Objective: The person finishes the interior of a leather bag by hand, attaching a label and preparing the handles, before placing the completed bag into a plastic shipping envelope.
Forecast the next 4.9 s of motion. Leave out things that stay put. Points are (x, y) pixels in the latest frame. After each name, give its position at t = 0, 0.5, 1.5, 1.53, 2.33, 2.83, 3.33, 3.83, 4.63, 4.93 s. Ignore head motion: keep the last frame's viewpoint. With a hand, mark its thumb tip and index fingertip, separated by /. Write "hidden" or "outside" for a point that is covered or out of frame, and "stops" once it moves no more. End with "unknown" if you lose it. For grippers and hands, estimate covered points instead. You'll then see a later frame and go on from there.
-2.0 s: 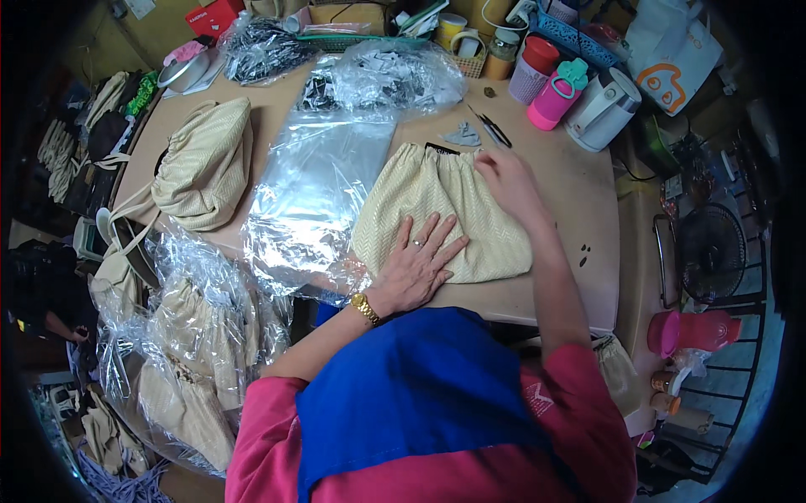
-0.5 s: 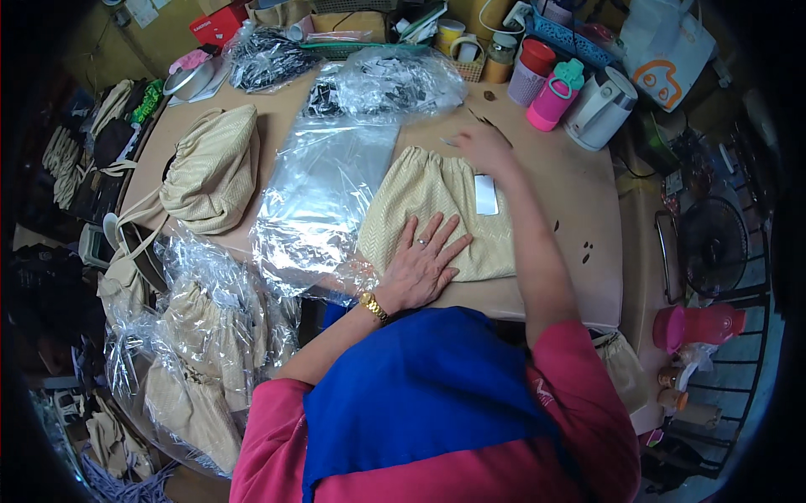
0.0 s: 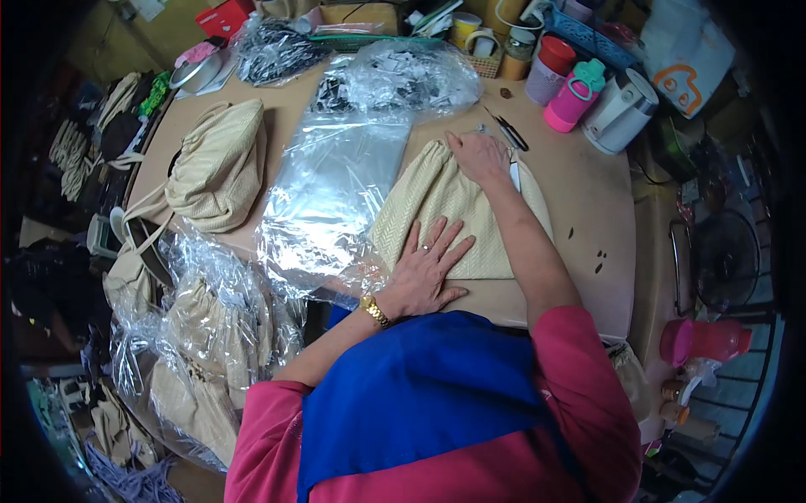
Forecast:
clear plastic packing bag: (331, 205) (331, 205) (331, 205) (331, 205) (331, 205) (317, 202) (295, 211) (311, 212) (214, 329) (212, 349)
clear plastic packing bag: hidden hidden hidden hidden hidden hidden hidden hidden (211, 331) (214, 347)
left hand: (458, 287)/(476, 244) (385, 262)/(405, 249) (463, 280)/(479, 242) (462, 280)/(479, 242) (469, 299)/(475, 242) (314, 272)/(305, 254) (325, 253)/(319, 218) (301, 220)/(299, 212) (104, 418)/(102, 407) (222, 303)/(218, 293)
right hand: (453, 135)/(466, 147) (455, 148)/(470, 158) (414, 165)/(427, 150) (413, 167)/(424, 149) (537, 249)/(553, 219) (492, 236)/(496, 214) (331, 211)/(324, 199) (327, 318)/(313, 304) (299, 231)/(284, 205) (239, 311)/(219, 288)

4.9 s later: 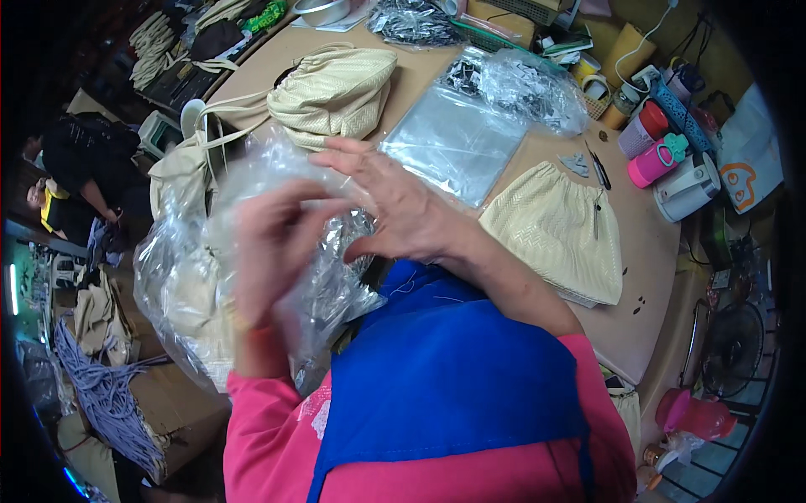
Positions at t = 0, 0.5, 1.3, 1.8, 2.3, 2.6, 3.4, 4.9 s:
clear plastic packing bag: (296, 251) (411, 179) (441, 220) (470, 214) (407, 242) (432, 258) (320, 233) (352, 205)
clear plastic packing bag: (296, 251) (389, 179) (416, 216) (427, 215) (395, 219) (388, 213) (443, 150) (438, 158)
left hand: (328, 208)/(330, 196) (181, 188)/(192, 186) (396, 232)/(406, 163) (386, 196)/(389, 185) (396, 198)/(389, 185) (398, 155)/(400, 148) (406, 146)/(412, 137) (400, 156)/(397, 120)
right hand: (343, 223)/(333, 192) (621, 185)/(615, 173) (543, 246)/(536, 217) (572, 214)/(556, 199) (439, 293)/(443, 261) (507, 265)/(485, 247) (453, 114)/(460, 109) (417, 166)/(397, 187)

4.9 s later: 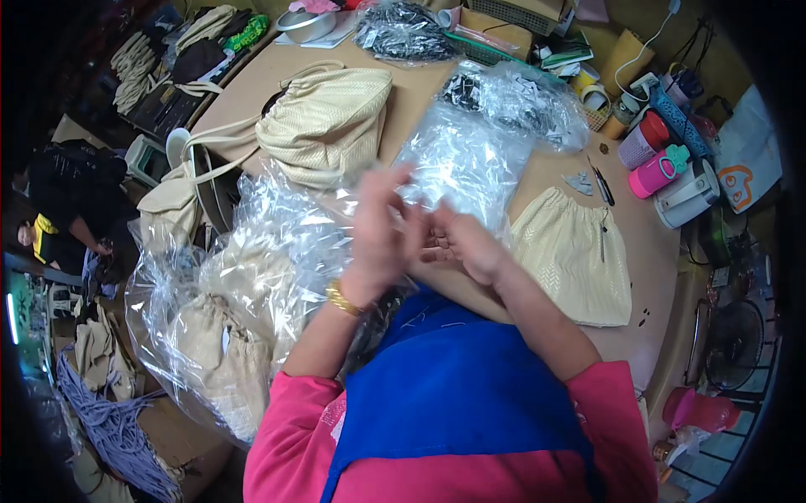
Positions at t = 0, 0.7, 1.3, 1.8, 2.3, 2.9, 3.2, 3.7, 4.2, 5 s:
clear plastic packing bag: (365, 251) (495, 281) (481, 286) (481, 293) (450, 281) (459, 278) (471, 269) (477, 281) (528, 287) (531, 264)
left hand: (414, 200)/(412, 165) (500, 230)/(489, 219) (521, 243)/(517, 230) (319, 245)/(306, 211) (286, 287)/(248, 272) (231, 310)/(205, 310) (179, 301)/(155, 296) (293, 257)/(265, 242) (500, 243)/(505, 185) (436, 154)/(422, 144)
right hand: (431, 205)/(409, 226) (577, 237)/(571, 230) (543, 255)/(545, 246) (598, 258)/(599, 257) (578, 254)/(580, 258) (577, 254)/(580, 260) (599, 253)/(600, 258) (598, 262)/(598, 263) (634, 258)/(636, 254) (645, 253)/(649, 253)

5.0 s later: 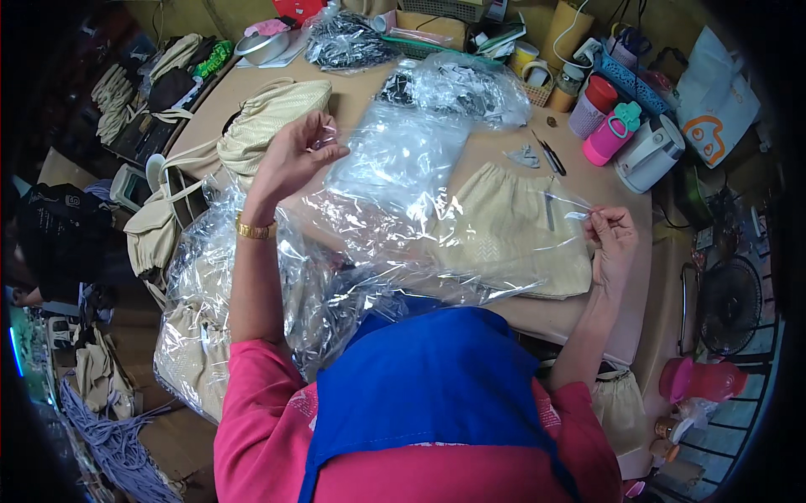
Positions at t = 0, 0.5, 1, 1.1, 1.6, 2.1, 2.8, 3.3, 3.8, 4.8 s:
clear plastic packing bag: (447, 233) (451, 239) (451, 243) (452, 242) (441, 261) (439, 262) (385, 254) (389, 255) (384, 248) (422, 256)
left hand: (348, 145)/(338, 139) (400, 182)/(393, 173) (389, 169)/(378, 159) (389, 164)/(380, 159) (447, 222)/(443, 202) (424, 210)/(426, 210) (292, 143)/(306, 161) (420, 202)/(425, 203) (383, 146)/(394, 169) (332, 153)/(353, 167)
right hand: (594, 212)/(601, 212) (593, 209)/(589, 215) (584, 220)/(582, 225) (584, 220)/(585, 223) (470, 215)/(486, 167) (441, 230)/(448, 237) (481, 295)/(482, 286) (417, 267)/(435, 220) (445, 314)/(437, 297) (531, 315)/(535, 318)

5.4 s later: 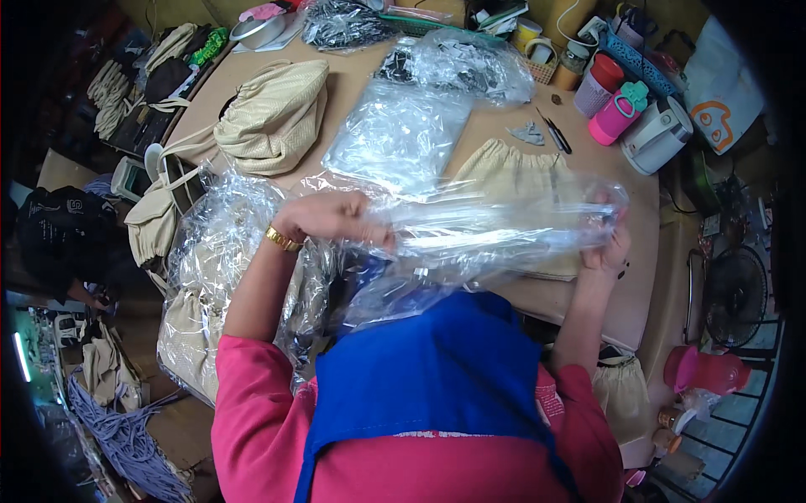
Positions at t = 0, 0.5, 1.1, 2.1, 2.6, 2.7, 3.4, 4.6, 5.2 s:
cream woven drawstring handbag: (516, 205) (516, 205) (516, 205) (516, 205) (516, 205) (524, 238) (540, 149) (481, 245) (525, 273)
clear plastic packing bag: (485, 239) (430, 216) (499, 239) (512, 247) (507, 268) (515, 253) (526, 172) (480, 230) (469, 268)
left hand: (375, 220)/(382, 220) (364, 127)/(376, 149) (374, 244)/(387, 224) (444, 238)/(434, 210) (436, 259)/(439, 221) (442, 235)/(450, 188) (402, 124)/(411, 118) (422, 162)/(429, 163) (293, 249)/(313, 220)
right hand: (611, 211)/(590, 193) (541, 251)/(531, 246) (634, 223)/(624, 217) (576, 261)/(586, 253) (570, 275)/(586, 260) (587, 262)/(595, 240) (629, 221)/(618, 191) (544, 207)/(531, 186) (592, 294)/(577, 290)

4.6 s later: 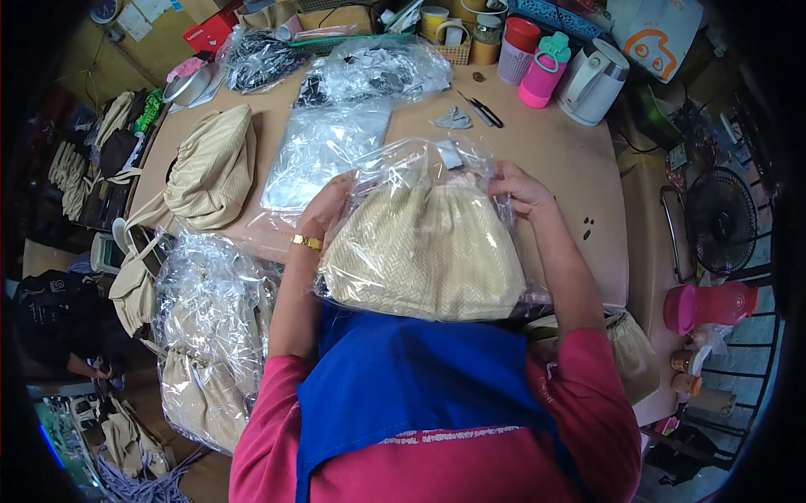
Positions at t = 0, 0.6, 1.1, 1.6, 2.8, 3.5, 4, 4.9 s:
cream woven drawstring handbag: (426, 245) (397, 278) (462, 241) (319, 57) (402, 173) (471, 188) (459, 223) (451, 225)
clear plastic packing bag: (426, 229) (366, 284) (419, 168) (387, 48) (484, 183) (489, 205) (473, 231) (469, 231)
left hand: (353, 178)/(363, 177) (206, 303)/(225, 273) (122, 46)/(136, 19) unknown
right hand: (484, 189)/(467, 171) (533, 273)/(512, 273) unknown

